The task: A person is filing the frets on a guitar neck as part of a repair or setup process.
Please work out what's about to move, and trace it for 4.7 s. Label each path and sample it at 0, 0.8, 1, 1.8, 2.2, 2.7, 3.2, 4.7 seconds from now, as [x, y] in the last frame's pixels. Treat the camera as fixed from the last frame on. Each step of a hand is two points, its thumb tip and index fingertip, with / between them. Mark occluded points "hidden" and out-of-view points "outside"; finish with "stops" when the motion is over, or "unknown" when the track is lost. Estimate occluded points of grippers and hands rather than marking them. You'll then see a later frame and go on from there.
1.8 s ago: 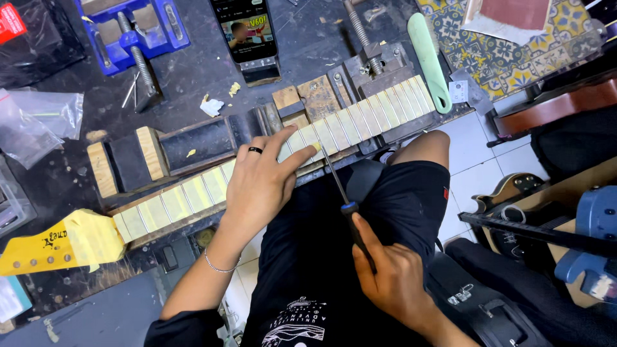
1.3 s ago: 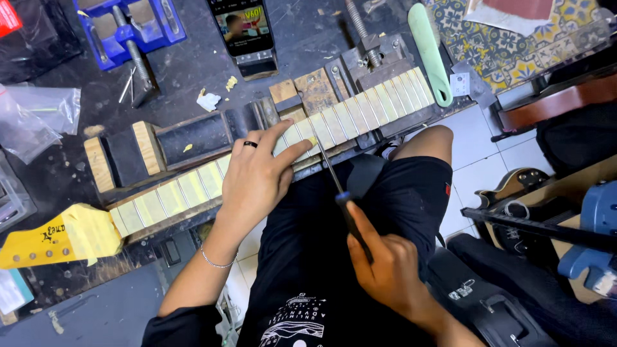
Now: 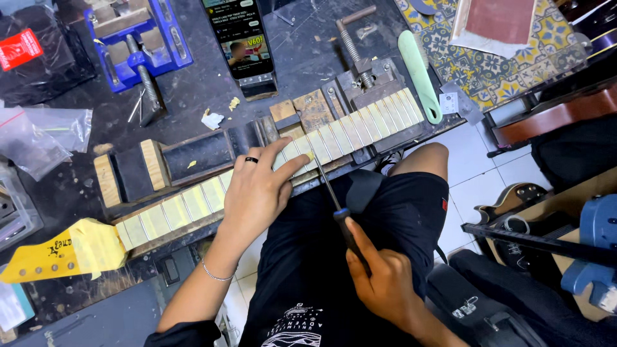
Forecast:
fret file with black and blue handle: [340, 213] [343, 213] [329, 187] [344, 219] [340, 208] [336, 202] [330, 191] [348, 221]
right hand: [351, 254]/[353, 221] [354, 257]/[355, 223] [339, 227]/[338, 193] [355, 260]/[355, 229] [347, 246]/[349, 217] [343, 239]/[344, 211] [340, 231]/[337, 195] [365, 261]/[360, 225]

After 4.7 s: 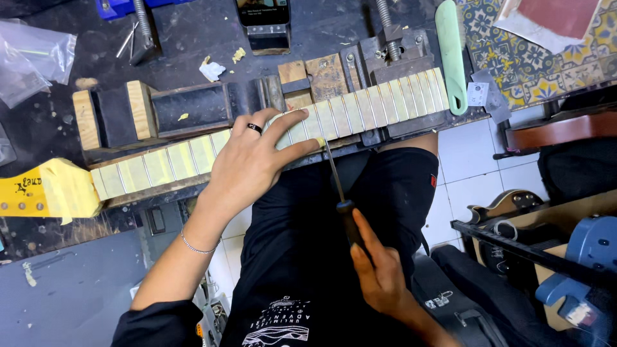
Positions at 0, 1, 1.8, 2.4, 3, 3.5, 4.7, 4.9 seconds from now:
fret file with black and blue handle: [344, 205] [346, 210] [343, 184] [348, 195] [342, 203] [338, 191] [342, 203] [342, 204]
right hand: [355, 250]/[356, 211] [359, 252]/[358, 216] [364, 222]/[357, 186] [376, 229]/[359, 198] [353, 248]/[355, 211] [343, 234]/[348, 199] [349, 247]/[354, 214] [347, 248]/[353, 214]

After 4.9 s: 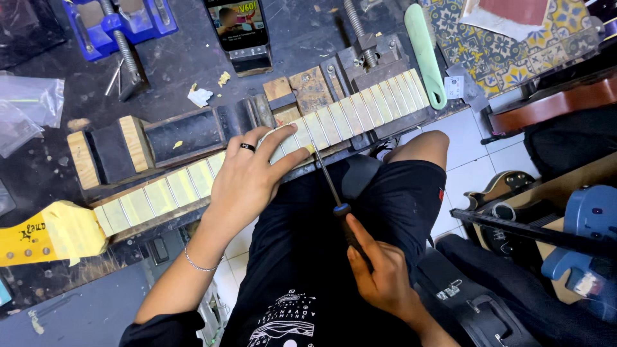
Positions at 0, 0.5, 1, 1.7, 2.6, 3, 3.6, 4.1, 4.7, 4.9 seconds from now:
fret file with black and blue handle: [341, 209] [333, 183] [346, 210] [344, 212] [344, 201] [340, 185] [345, 204] [342, 197] [336, 181] [335, 168]
left hand: [273, 165]/[303, 150] [280, 162]/[303, 149] [277, 162]/[305, 151] [272, 164]/[304, 152] [279, 162]/[302, 143] [279, 163]/[303, 142] [279, 162]/[301, 139] [279, 166]/[300, 136] stops
right hand: [351, 250]/[353, 217] [347, 222]/[343, 189] [366, 247]/[359, 214] [362, 250]/[356, 215] [368, 234]/[356, 202] [364, 218]/[352, 186] [368, 238]/[357, 205] [365, 232]/[355, 201] [356, 220]/[346, 186] [361, 196]/[348, 168]

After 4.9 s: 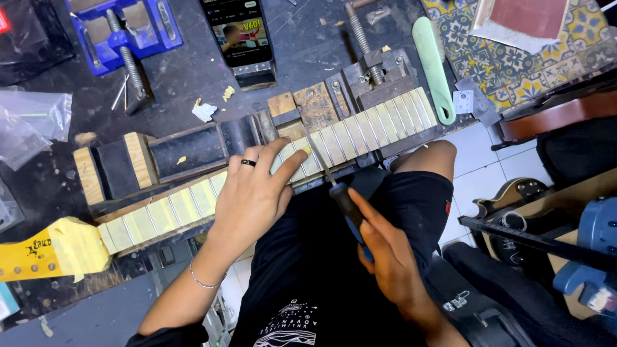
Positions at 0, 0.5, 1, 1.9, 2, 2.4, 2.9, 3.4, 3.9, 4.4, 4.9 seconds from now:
fret file with black and blue handle: [337, 190] [345, 201] [346, 212] [344, 210] [347, 228] [346, 206] [356, 221] [343, 209] [334, 212] [341, 229] [326, 201]
left hand: [283, 183]/[301, 153] [282, 181]/[300, 154] [285, 183]/[302, 154] [282, 183]/[307, 169] [282, 182]/[307, 169] [283, 183]/[308, 168] [280, 181]/[302, 165] [280, 181]/[300, 161] [279, 181]/[299, 165] [280, 184]/[304, 172] [281, 184]/[297, 156]
right hand: [364, 221]/[351, 189] [377, 230]/[358, 202] [377, 244]/[357, 213] [373, 244]/[359, 210] [371, 267]/[361, 232] [376, 238]/[361, 207] [386, 254]/[369, 223] [373, 239]/[356, 209] [358, 250]/[345, 213] [357, 278]/[357, 233] [341, 245]/[336, 201]

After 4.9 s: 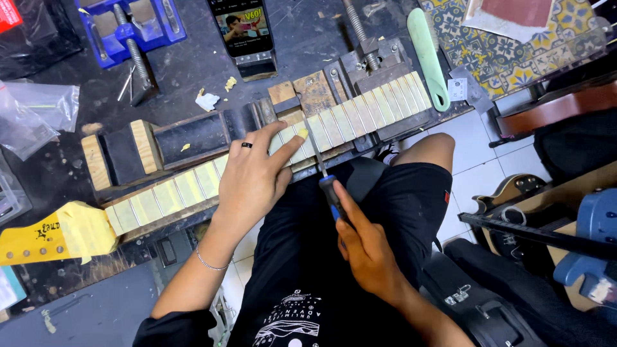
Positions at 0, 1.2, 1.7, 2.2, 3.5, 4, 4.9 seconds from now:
fret file with black and blue handle: [327, 181] [323, 167] [327, 177] [347, 176] [332, 177] [332, 174] [332, 170]
left hand: [283, 166]/[298, 139] [279, 167]/[300, 141] [275, 164]/[303, 149] [278, 165]/[299, 142] [282, 163]/[306, 149] [284, 163]/[305, 146] [284, 169]/[303, 141]
right hand: [341, 222]/[336, 182] [336, 205]/[327, 163] [341, 217]/[338, 180] [359, 219]/[360, 180] [346, 218]/[343, 180] [344, 216]/[340, 177] [346, 211]/[342, 174]

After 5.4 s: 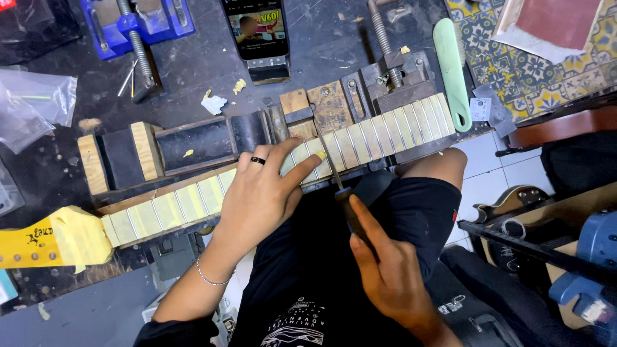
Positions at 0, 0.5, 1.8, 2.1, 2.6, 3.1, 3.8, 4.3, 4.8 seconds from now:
fret file with black and blue handle: [343, 194] [344, 195] [361, 233] [356, 227] [353, 228] [351, 233] [340, 211] [341, 212] [350, 236]
left hand: [293, 183]/[315, 159] [292, 183]/[314, 158] [296, 186]/[311, 155] [295, 186]/[310, 157] [295, 185]/[310, 158] [319, 207]/[317, 190] [328, 178]/[317, 158] [328, 180]/[319, 163] [337, 206]/[328, 186]
right hand: [356, 241]/[356, 199] [358, 240]/[358, 199] [388, 270]/[375, 232] [378, 267]/[367, 227] [375, 267]/[366, 227] [369, 275]/[365, 238] [355, 253]/[352, 211] [356, 256]/[351, 214] [365, 282]/[362, 238]

